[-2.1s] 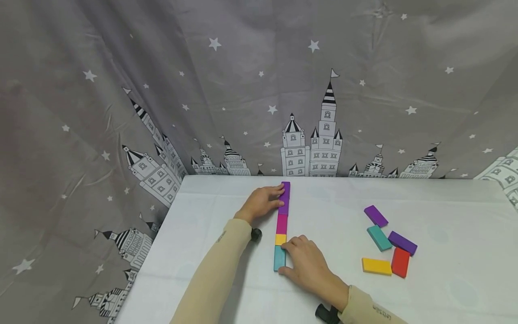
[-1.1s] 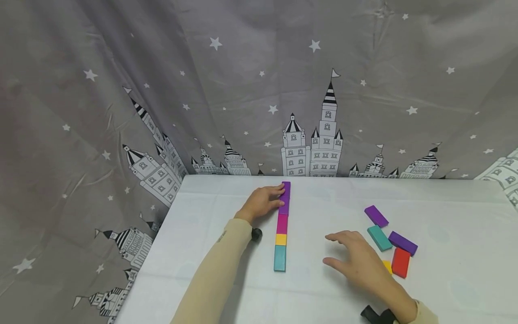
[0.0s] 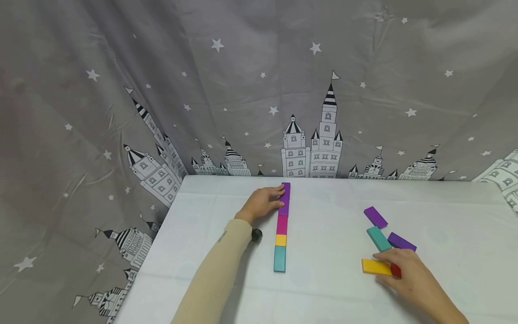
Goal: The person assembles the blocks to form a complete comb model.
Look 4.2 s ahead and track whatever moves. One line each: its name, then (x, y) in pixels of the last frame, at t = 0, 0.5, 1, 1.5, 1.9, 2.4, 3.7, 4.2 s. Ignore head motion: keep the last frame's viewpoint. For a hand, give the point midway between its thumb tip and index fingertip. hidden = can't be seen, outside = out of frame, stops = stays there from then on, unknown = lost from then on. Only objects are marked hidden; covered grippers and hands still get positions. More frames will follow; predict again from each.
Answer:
yellow rectangular block: (376, 267) (369, 267) (365, 266) (364, 266) (364, 265) (358, 263) (296, 271) (284, 280)
right hand: (363, 267) (357, 267) (355, 261) (354, 267) (351, 267) (345, 265) (286, 274) (273, 280)

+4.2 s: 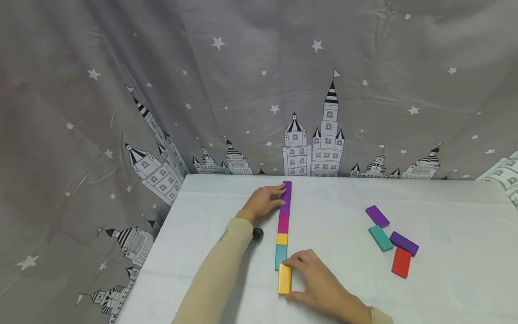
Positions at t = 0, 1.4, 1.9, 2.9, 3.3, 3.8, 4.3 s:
right hand: (274, 279) (270, 287) (273, 282) (352, 213) (368, 204) (368, 214) (370, 213)

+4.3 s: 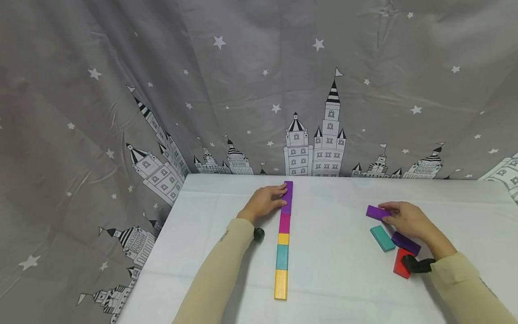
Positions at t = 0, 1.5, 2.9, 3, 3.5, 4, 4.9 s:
bright purple rectangular block: (379, 213) (340, 192) (304, 185) stops
right hand: (371, 213) (333, 194) (298, 185) (297, 185) (296, 185) (299, 181) (344, 184)

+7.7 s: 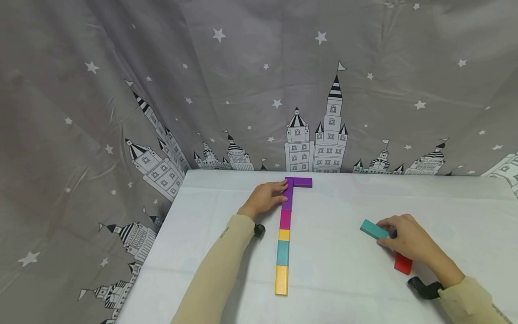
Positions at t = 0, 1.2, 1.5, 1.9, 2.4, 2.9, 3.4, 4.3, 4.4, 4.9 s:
teal rectangular block: (375, 230) (351, 207) (342, 203) (329, 200) (317, 197) (310, 196) (305, 195) stops
right hand: (367, 234) (346, 208) (336, 204) (323, 201) (310, 198) (303, 196) (298, 195) (300, 191) (304, 190) (332, 193)

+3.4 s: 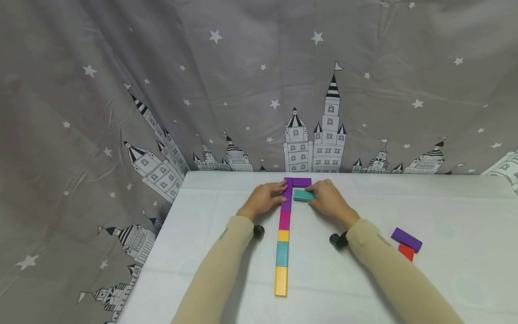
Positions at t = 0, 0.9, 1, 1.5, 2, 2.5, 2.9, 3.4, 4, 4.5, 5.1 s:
dark violet rectangular block: (406, 239) (406, 239) (406, 239) (406, 239) (406, 239) (406, 239) (407, 240) (408, 239) (408, 239) (407, 231) (389, 223)
right hand: (297, 195) (299, 191) (303, 190) (331, 193) (372, 210) (399, 227) (400, 238) (404, 239) (405, 242) (403, 236) (385, 228)

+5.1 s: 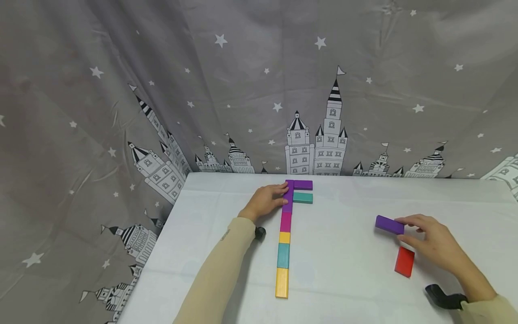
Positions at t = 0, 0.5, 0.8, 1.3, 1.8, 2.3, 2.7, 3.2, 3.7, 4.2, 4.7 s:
dark violet rectangular block: (390, 225) (370, 220) (358, 217) (341, 214) (326, 211) (315, 210) (309, 210) (304, 210) stops
right hand: (386, 231) (366, 224) (354, 220) (337, 216) (321, 212) (311, 211) (306, 210) (300, 210) (299, 210) (298, 210) (309, 205)

